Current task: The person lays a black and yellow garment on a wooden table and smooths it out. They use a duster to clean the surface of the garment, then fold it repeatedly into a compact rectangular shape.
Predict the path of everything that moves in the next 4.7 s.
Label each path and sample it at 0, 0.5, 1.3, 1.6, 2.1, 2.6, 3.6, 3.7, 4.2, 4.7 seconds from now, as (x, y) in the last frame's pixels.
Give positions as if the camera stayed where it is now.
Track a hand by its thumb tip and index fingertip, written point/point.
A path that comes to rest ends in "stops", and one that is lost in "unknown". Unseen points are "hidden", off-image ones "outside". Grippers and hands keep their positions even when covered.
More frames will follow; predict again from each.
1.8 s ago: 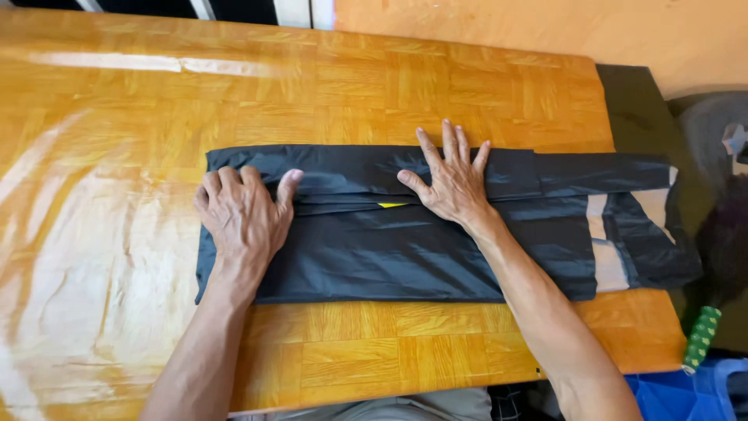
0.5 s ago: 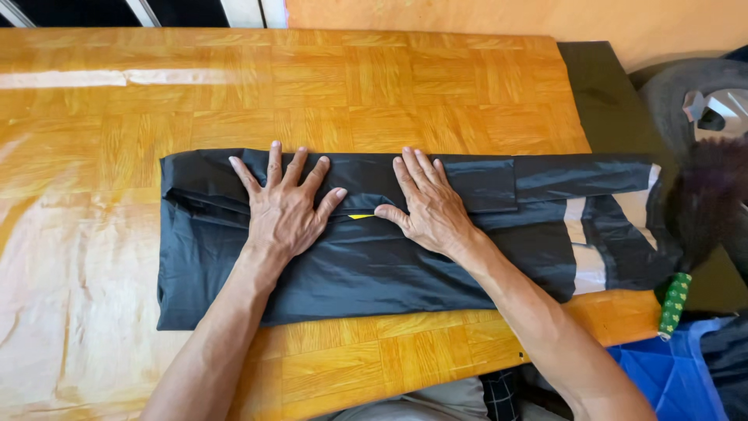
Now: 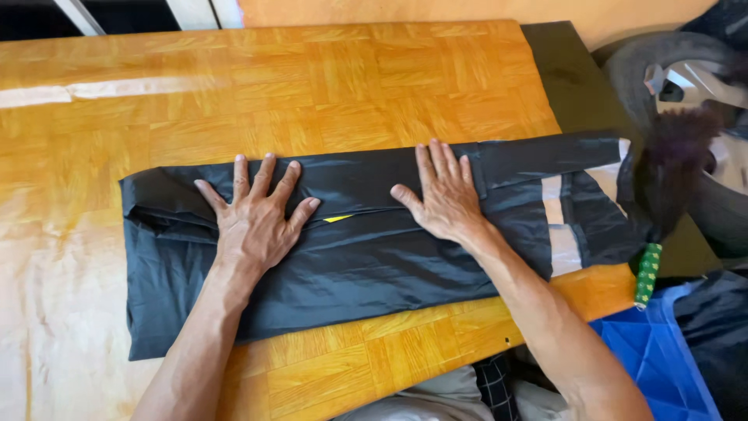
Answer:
left hand: (316, 199)/(301, 165) (319, 197)/(300, 164) (313, 200)/(299, 171) (308, 207)/(267, 163) (262, 201)/(198, 172) (235, 209)/(168, 182) (125, 182)/(115, 178) (105, 174)/(107, 175) (124, 173)/(110, 178) (131, 182)/(121, 176)
right hand: (393, 188)/(420, 147) (447, 171)/(482, 140) (394, 158)/(411, 119) (351, 192)/(358, 146) (352, 203)/(343, 169) (341, 228)/(351, 175) (225, 225)/(251, 166) (226, 225)/(252, 165) (220, 236)/(250, 164) (218, 236)/(251, 163)

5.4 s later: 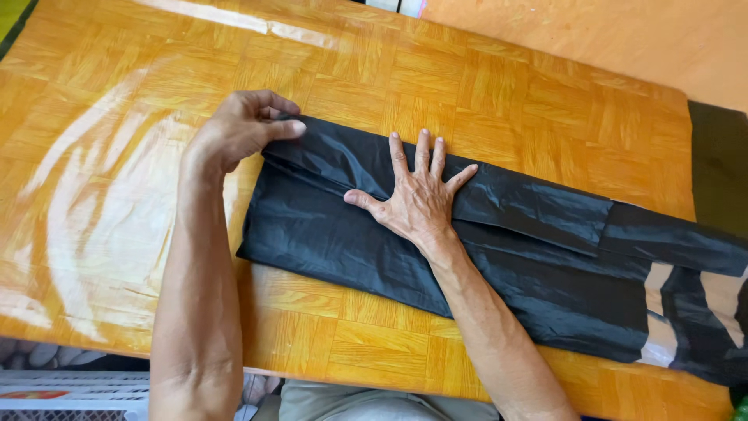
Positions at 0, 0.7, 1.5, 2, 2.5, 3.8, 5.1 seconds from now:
left hand: (299, 131)/(294, 108) (297, 171)/(304, 122) (307, 145)/(287, 106) (285, 139)/(291, 104) (299, 125)/(289, 101) (387, 209)/(354, 153) (360, 189)/(325, 164)
right hand: (346, 195)/(393, 135) (348, 198)/(385, 138) (372, 169)/(382, 145) (371, 183)/(383, 143) (371, 174)/(381, 145) (373, 177)/(381, 147) (368, 200)/(371, 158)

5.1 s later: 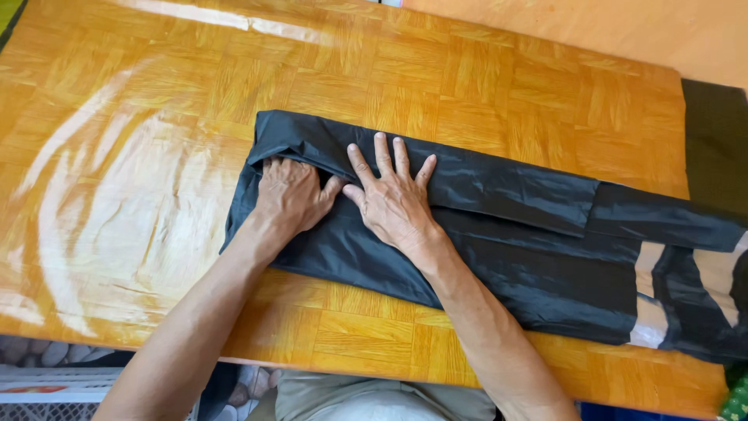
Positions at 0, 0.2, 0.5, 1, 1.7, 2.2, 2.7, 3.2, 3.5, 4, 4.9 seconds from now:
black and yellow garment: (479, 234) (476, 238) (471, 236) (465, 231) (459, 235) (464, 235) stops
left hand: (343, 181)/(308, 158) (336, 181)/(297, 174) (334, 188)/(292, 178) (317, 187)/(296, 182) (247, 147)/(237, 161) (254, 157)/(241, 131) (247, 160)/(263, 132) (302, 161)/(281, 123) (312, 166)/(279, 129) (322, 176)/(277, 130) (320, 178)/(275, 128)
right hand: (348, 191)/(351, 149) (348, 195)/(343, 158) (339, 198)/(347, 170) (292, 138)/(284, 117) (279, 160)/(277, 123) (277, 163)/(277, 123) (274, 172)/(262, 139) (293, 172)/(270, 143) (309, 184)/(303, 116) (399, 184)/(438, 150) (381, 153)/(390, 119)

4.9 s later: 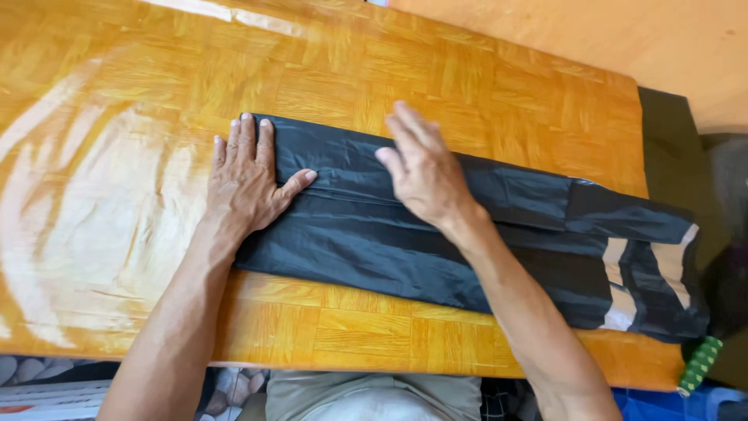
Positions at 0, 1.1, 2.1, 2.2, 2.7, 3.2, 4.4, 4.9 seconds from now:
left hand: (316, 174)/(266, 123) (313, 169)/(270, 123) (303, 170)/(260, 125) (293, 169)/(261, 126) (276, 140)/(253, 108) (253, 128)/(215, 103) (335, 180)/(309, 138) (330, 180)/(313, 140)
right hand: (378, 150)/(386, 116) (234, 118)/(243, 118) (288, 151)/(272, 116) (287, 153)/(269, 118) (279, 167)/(270, 124) (273, 178)/(279, 131) (358, 182)/(390, 136) (494, 193)/(528, 166)

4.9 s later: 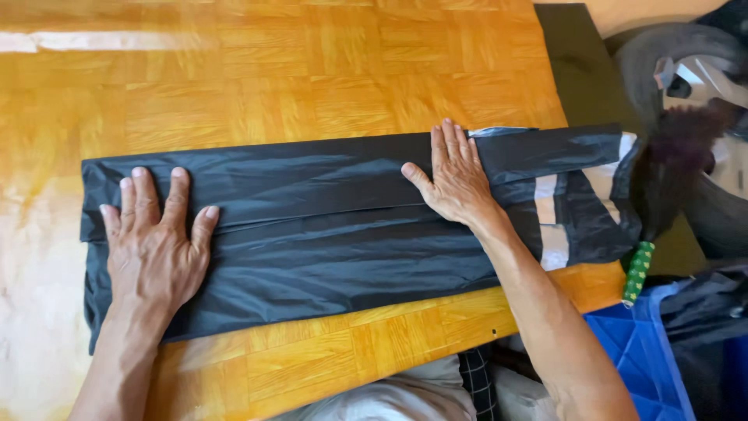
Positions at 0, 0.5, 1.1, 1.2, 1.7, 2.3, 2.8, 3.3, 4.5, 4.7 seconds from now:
black and yellow garment: (380, 226) (370, 223) (383, 222) (384, 221) (386, 225) (364, 219) (369, 228) (368, 229) (381, 227) (380, 229)
left hand: (213, 213)/(178, 172) (215, 214)/(178, 173) (210, 212)/(173, 172) (206, 213)/(165, 174) (273, 238)/(245, 192) (347, 281)/(307, 201) (279, 281)/(244, 281) (116, 271)/(113, 264) (102, 269)/(47, 260) (106, 272)/(44, 257)
right hand: (407, 166)/(436, 125) (433, 163)/(463, 125) (287, 177)/(287, 143) (288, 169)/(288, 137) (297, 197)/(292, 166) (282, 185)/(294, 180) (297, 239)/(251, 229) (294, 254)/(240, 242) (414, 255)/(362, 215) (377, 301)/(361, 225)

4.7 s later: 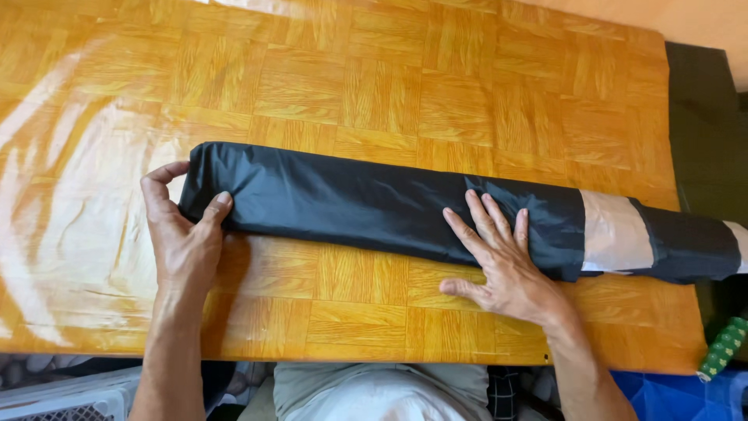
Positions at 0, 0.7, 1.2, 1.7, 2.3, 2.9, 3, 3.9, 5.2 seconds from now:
black and yellow garment: (465, 220) (456, 223) (460, 222) (463, 222) (463, 217) (466, 169) (468, 167) (462, 178) (475, 151)
left hand: (224, 193)/(184, 167) (196, 156)/(192, 148) (215, 153)/(213, 135) (235, 150)/(233, 149) (256, 154)/(238, 136) (248, 123)/(235, 136) (245, 123)/(230, 135) (388, 197)/(373, 147) (414, 199)/(403, 135)
right hand: (441, 289)/(444, 213) (312, 234)/(306, 177) (307, 264)/(307, 175) (307, 264)/(307, 176) (362, 248)/(330, 192) (383, 79)/(378, 59) (380, 88)/(375, 68) (405, 123)/(383, 97) (427, 74)/(428, 34)

